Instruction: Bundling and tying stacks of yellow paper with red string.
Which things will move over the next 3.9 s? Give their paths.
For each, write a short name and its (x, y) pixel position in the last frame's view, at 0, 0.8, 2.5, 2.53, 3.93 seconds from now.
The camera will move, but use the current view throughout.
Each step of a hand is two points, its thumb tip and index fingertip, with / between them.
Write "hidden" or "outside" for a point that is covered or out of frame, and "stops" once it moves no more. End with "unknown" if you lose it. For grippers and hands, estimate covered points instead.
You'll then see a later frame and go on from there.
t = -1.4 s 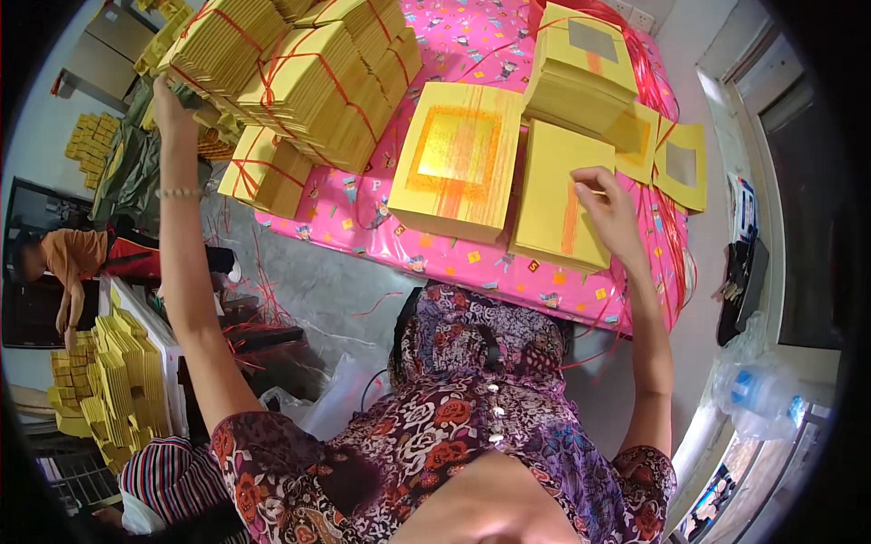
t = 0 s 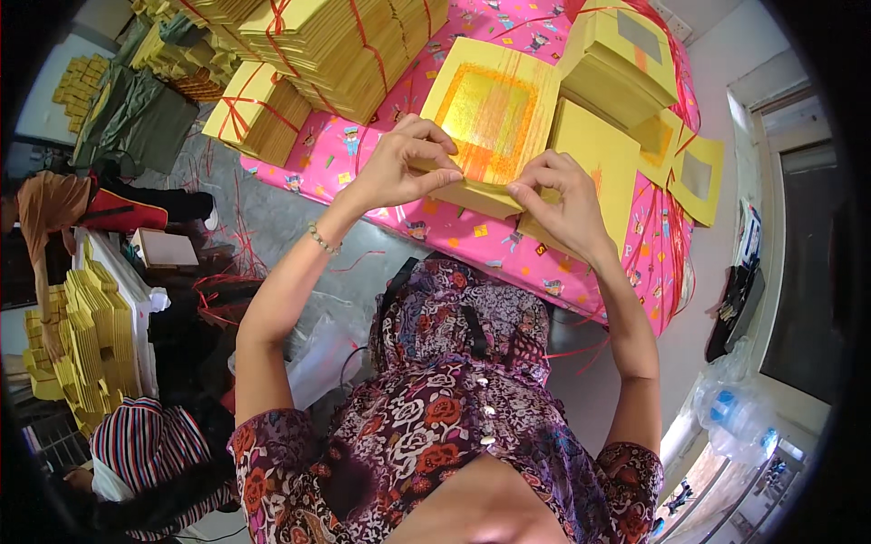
yellow paper sheet with gold foil: (489, 116) (487, 112) (493, 91) stops
left hand: (455, 182)/(452, 172) (455, 165)/(451, 154) (513, 141)/(520, 89) (512, 140)/(520, 89) (511, 149)/(514, 92)
right hand: (515, 191)/(525, 191) (512, 192)/(521, 181) (497, 55)/(494, 55) stops

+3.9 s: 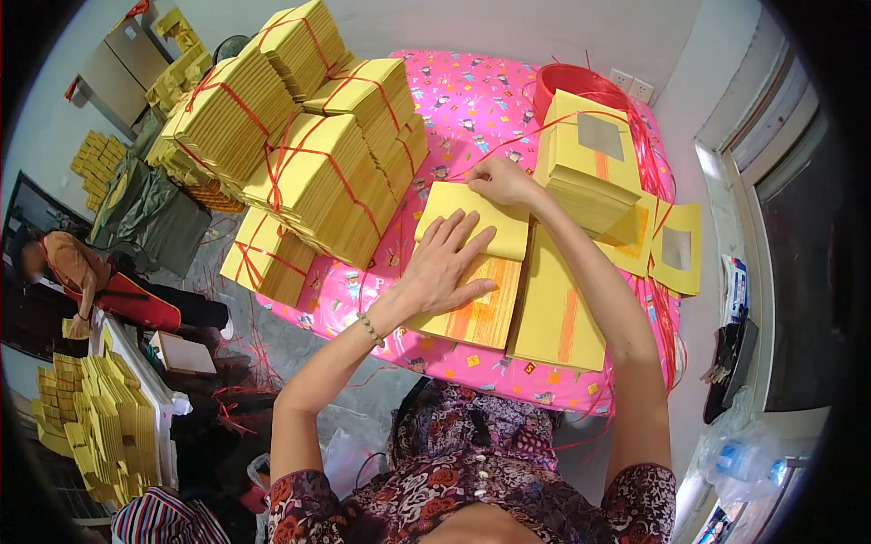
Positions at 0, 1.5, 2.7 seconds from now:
red string strand: (509, 141) (527, 136) (525, 135)
right hand: (472, 185)/(472, 181) (491, 181)/(491, 181) (473, 184)/(468, 183)

